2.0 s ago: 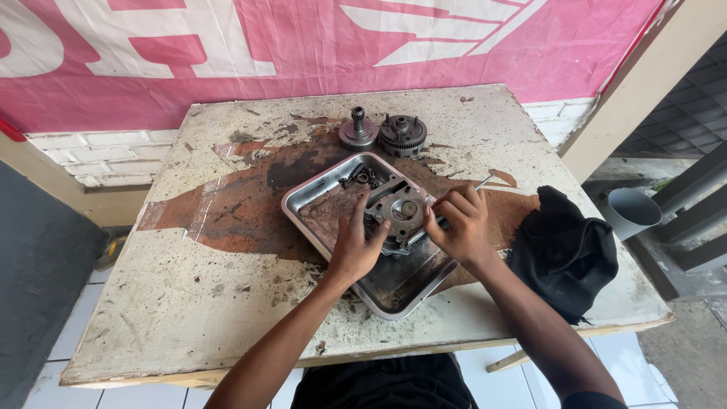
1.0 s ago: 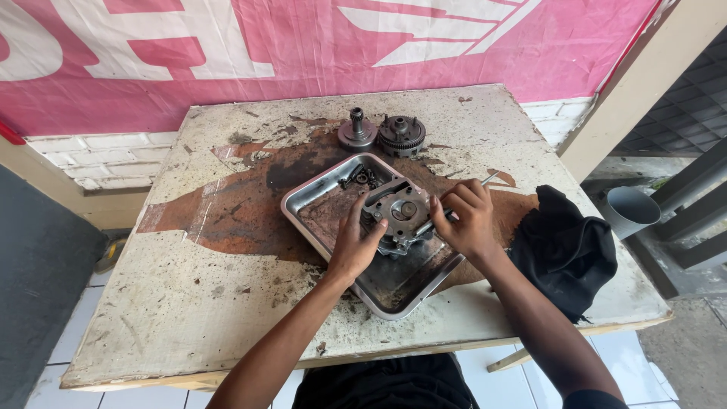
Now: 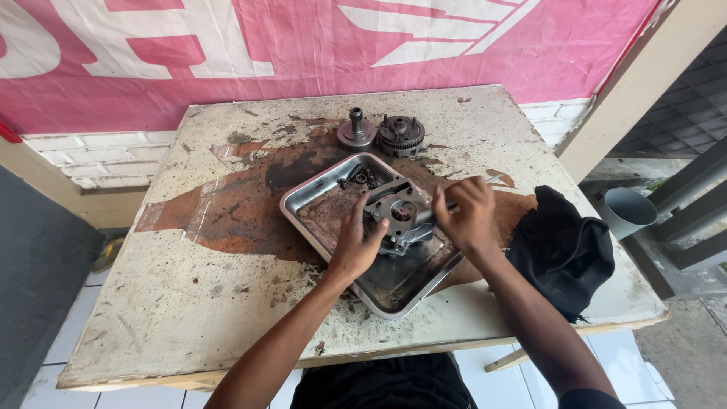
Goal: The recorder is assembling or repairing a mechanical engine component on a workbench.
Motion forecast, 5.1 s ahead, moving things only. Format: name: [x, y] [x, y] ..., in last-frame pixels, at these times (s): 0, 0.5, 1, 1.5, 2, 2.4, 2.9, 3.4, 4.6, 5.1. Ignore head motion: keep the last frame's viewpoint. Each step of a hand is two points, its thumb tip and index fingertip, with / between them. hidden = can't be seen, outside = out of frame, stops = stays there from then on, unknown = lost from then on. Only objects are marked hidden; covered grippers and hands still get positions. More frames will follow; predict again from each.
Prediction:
long metal socket wrench: [457, 199] [439, 204] [440, 201] [437, 203] [428, 220] [447, 209] [466, 199] [502, 177] [454, 203] [449, 209]
left hand: [386, 216]/[369, 189] [381, 216]/[369, 189] [374, 217]/[370, 187] [368, 213]/[367, 187] [382, 217]/[368, 189] [381, 218]/[367, 190] [380, 217]/[367, 190] [380, 216]/[369, 191] [377, 215]/[362, 189] [381, 219]/[372, 191]
right hand: [435, 188]/[444, 204] [419, 196]/[429, 208] [412, 198]/[422, 206] [410, 201]/[419, 209] [401, 220]/[412, 229] [422, 204]/[430, 216] [443, 191]/[451, 208] [482, 163]/[485, 185] [433, 193]/[441, 211] [425, 201]/[437, 218]

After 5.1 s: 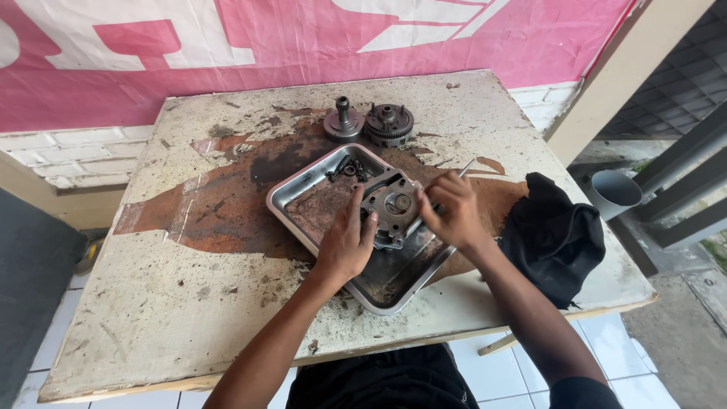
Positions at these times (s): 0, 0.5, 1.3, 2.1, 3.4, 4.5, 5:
long metal socket wrench: [441, 198] [432, 207] [458, 185] [428, 208] [427, 204] [424, 207] [417, 214]
left hand: [373, 211]/[362, 183] [402, 238]/[362, 182] [408, 241]/[378, 184] [395, 240]/[388, 191] stops
right hand: [417, 191]/[429, 207] [409, 201]/[421, 216] [434, 178]/[443, 195] [407, 204]/[416, 218] [407, 200]/[418, 212] [405, 206]/[410, 215] [394, 218]/[403, 224]

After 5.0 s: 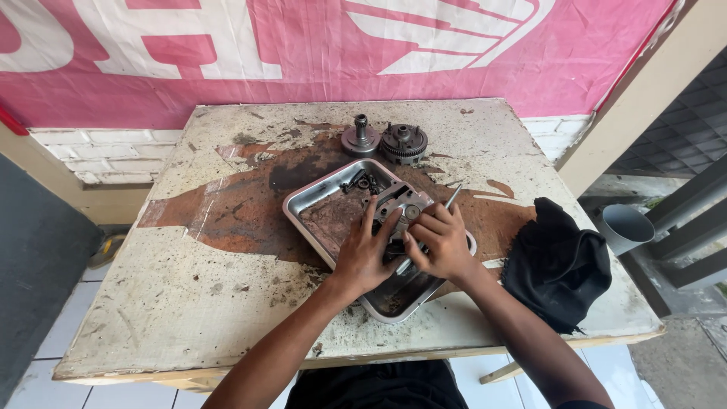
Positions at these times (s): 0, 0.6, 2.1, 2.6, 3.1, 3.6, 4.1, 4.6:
long metal socket wrench: [429, 228] [440, 225] [462, 209] [464, 209] [461, 210] [452, 222] [462, 211] [469, 209]
right hand: [407, 231]/[415, 238] [420, 220]/[427, 234] [448, 201]/[446, 215] [457, 199]/[452, 211] [463, 190]/[463, 205] [437, 212]/[444, 225] [445, 201]/[453, 217] [450, 197]/[460, 212]

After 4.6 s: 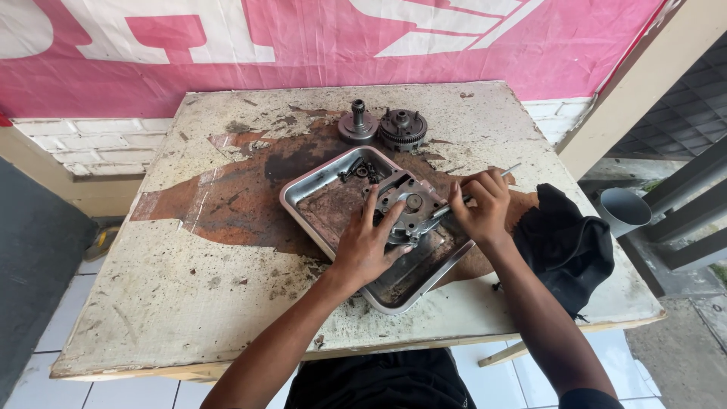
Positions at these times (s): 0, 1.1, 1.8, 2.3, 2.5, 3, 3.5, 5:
right hand: [451, 184]/[460, 200] [435, 191]/[446, 203] [447, 183]/[459, 199] [447, 184]/[458, 202] [438, 193]/[446, 209] [460, 180]/[469, 200] [460, 177]/[467, 197] [440, 190]/[446, 207]

